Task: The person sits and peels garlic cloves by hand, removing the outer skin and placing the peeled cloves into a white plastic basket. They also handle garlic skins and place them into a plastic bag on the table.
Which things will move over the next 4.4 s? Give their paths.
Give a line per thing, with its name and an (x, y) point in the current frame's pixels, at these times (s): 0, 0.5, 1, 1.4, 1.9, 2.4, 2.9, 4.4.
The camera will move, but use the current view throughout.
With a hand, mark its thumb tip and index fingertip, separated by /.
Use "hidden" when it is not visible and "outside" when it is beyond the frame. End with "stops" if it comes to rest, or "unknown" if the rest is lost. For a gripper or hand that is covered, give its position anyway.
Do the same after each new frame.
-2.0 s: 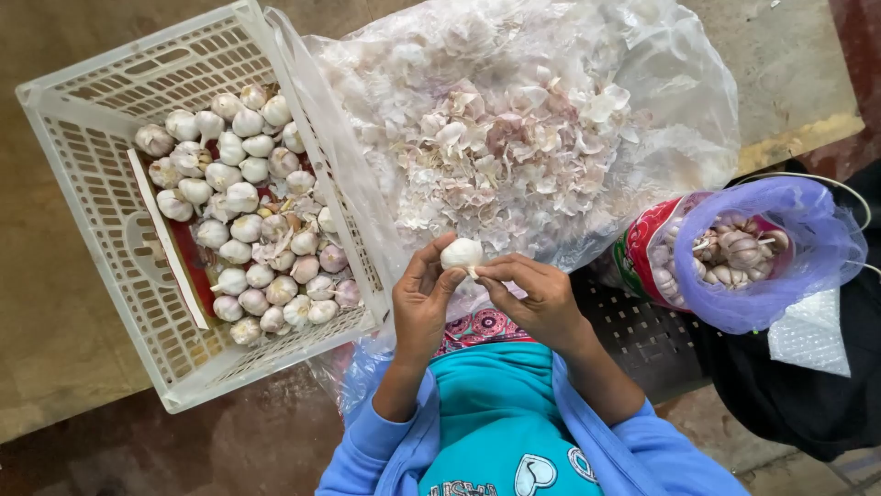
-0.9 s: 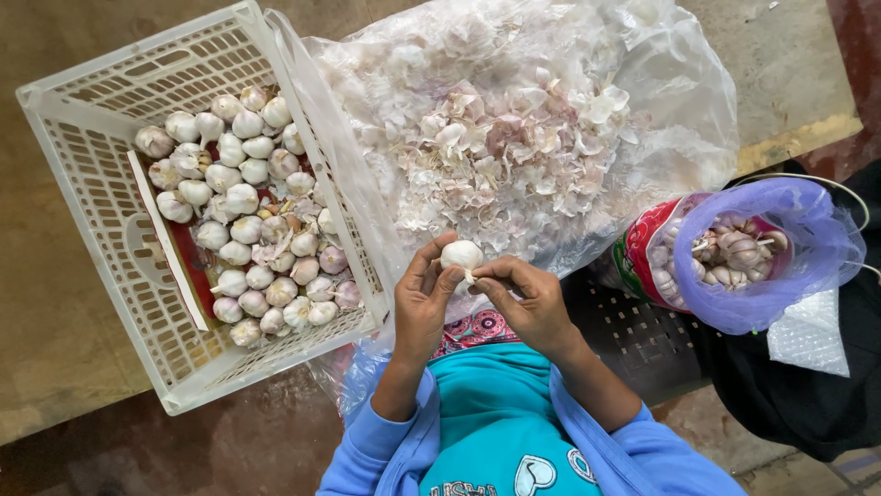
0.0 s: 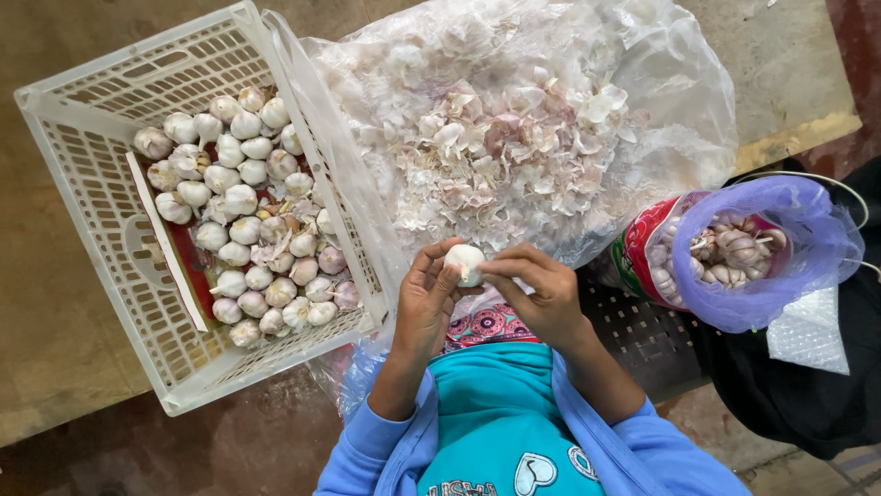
left hand: (455, 267)/(456, 241) (460, 264)/(457, 237) (457, 271)/(457, 235) (460, 272)/(460, 246) (460, 276)/(456, 243) (465, 275)/(461, 240) (479, 279)/(470, 245) (469, 277)/(455, 242)
right hand: (482, 270)/(480, 266) (477, 270)/(472, 271) (476, 271)/(470, 268) (475, 272)/(472, 274) (479, 272)/(475, 271) (477, 273)/(473, 274) (494, 231)/(492, 228) (480, 262)/(477, 261)

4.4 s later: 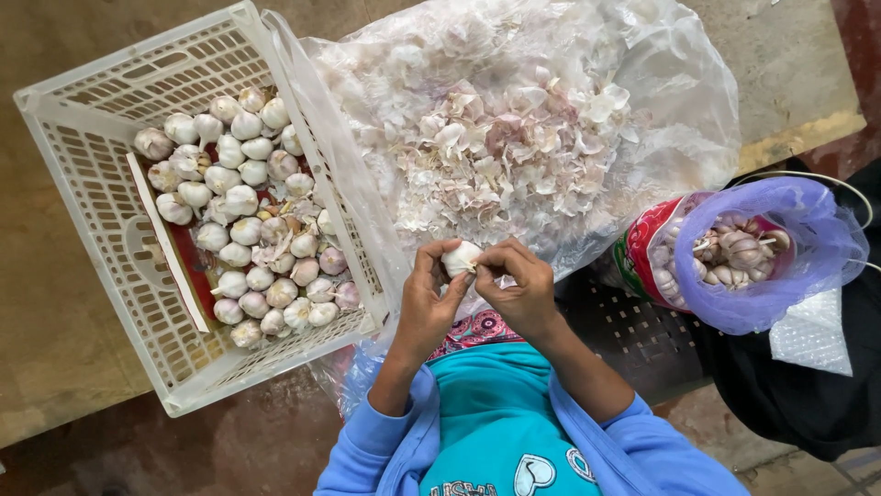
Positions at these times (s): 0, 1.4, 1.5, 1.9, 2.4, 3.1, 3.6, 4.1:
left hand: (469, 278)/(454, 242) (452, 261)/(454, 237) (470, 278)/(457, 236) (463, 275)/(453, 247) (458, 273)/(467, 243) (458, 270)/(456, 240) (466, 276)/(460, 239) (462, 279)/(462, 240)
right hand: (480, 263)/(477, 262) (472, 265)/(468, 259) (476, 264)/(470, 258) (475, 266)/(468, 268) (503, 233)/(498, 232) (475, 266)/(476, 270) (480, 267)/(481, 253) (488, 270)/(486, 259)

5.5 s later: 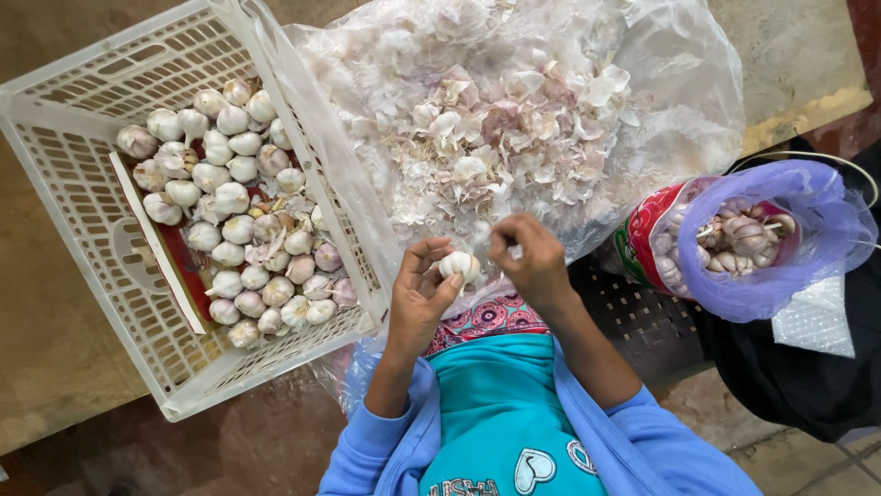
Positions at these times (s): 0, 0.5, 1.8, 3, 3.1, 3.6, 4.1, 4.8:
right hand: (490, 233)/(490, 233) (469, 268)/(468, 251) (493, 231)/(490, 229) (474, 274)/(475, 258) (480, 268)/(479, 259) (480, 261)/(480, 256) (470, 279)/(470, 252) (481, 269)/(473, 257)

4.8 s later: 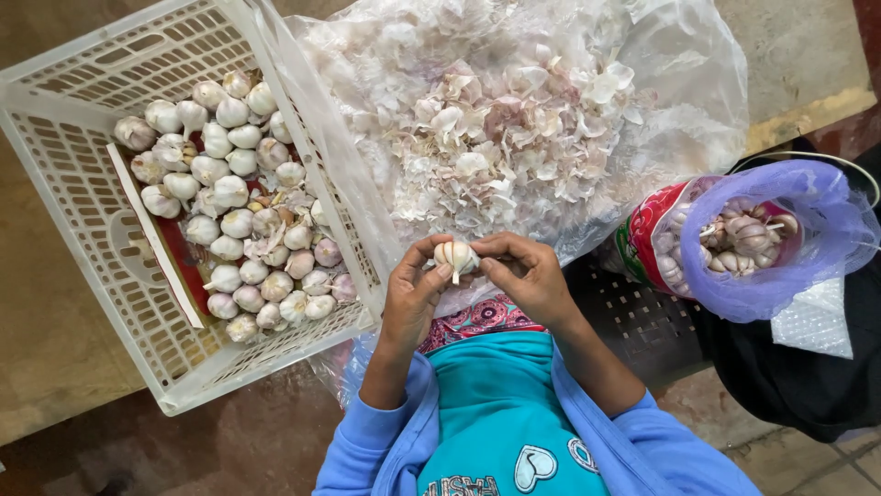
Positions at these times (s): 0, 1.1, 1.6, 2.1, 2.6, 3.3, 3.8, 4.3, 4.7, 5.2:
white garlic bulb: (456, 256) (461, 268) (462, 265) (459, 256) (459, 263) (462, 264) (468, 277) (456, 267) stops
left hand: (449, 266)/(449, 236) (451, 274)/(447, 252) (451, 269)/(457, 240) (454, 269)/(442, 244) (442, 268)/(445, 246) (447, 270)/(456, 244) (457, 280)/(462, 252) (452, 278)/(449, 246) (447, 269)/(459, 245) (439, 263)/(459, 249)
right hand: (481, 262)/(473, 249) (486, 263)/(479, 252) (485, 253)/(485, 251) (474, 257)/(477, 256) (485, 244)/(484, 238) (485, 261)/(476, 250) (479, 249)/(479, 236) (467, 285)/(472, 260) (475, 279)/(478, 265) (479, 275)/(472, 257)

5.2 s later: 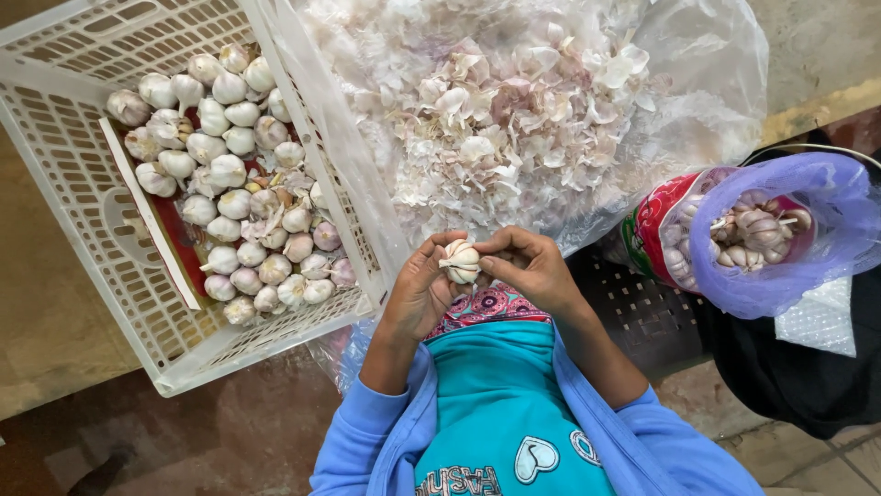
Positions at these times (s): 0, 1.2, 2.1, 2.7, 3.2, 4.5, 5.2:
white garlic bulb: (461, 260) (460, 255) (460, 255) (456, 255) (458, 256) (334, 247) outside
left hand: (442, 250)/(462, 237) (450, 259)/(455, 228) (444, 258)/(452, 227) (439, 257)/(443, 232) (446, 260)/(446, 235) (312, 261)/(317, 219) outside
right hand: (482, 264)/(475, 246) (481, 245)/(481, 244) (484, 255)/(482, 243) (477, 255)/(474, 245) (489, 238)/(490, 236) (474, 289)/(476, 265) (392, 446)/(371, 390)

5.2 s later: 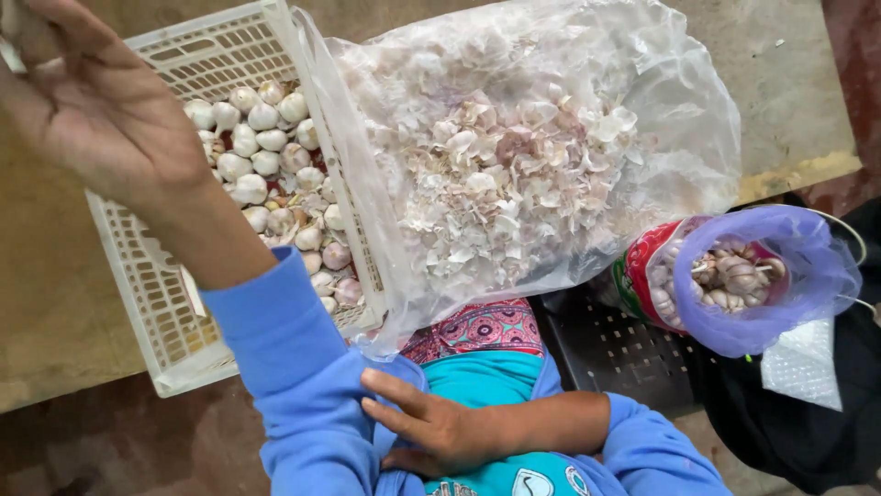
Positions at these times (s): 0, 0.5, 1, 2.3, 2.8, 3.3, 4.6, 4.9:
white garlic bulb: (8, 34) hidden hidden (441, 284) (444, 297) (448, 290) (454, 292) (455, 298)
left hand: (12, 82)/(8, 27) (86, 70)/(93, 74) unknown
right hand: (386, 462)/(372, 400) (394, 426)/(377, 387) (390, 421)/(385, 405) (466, 325)/(465, 316) (464, 301)/(460, 284) (461, 298)/(467, 285) (466, 299)/(470, 281) (475, 289)/(470, 283)

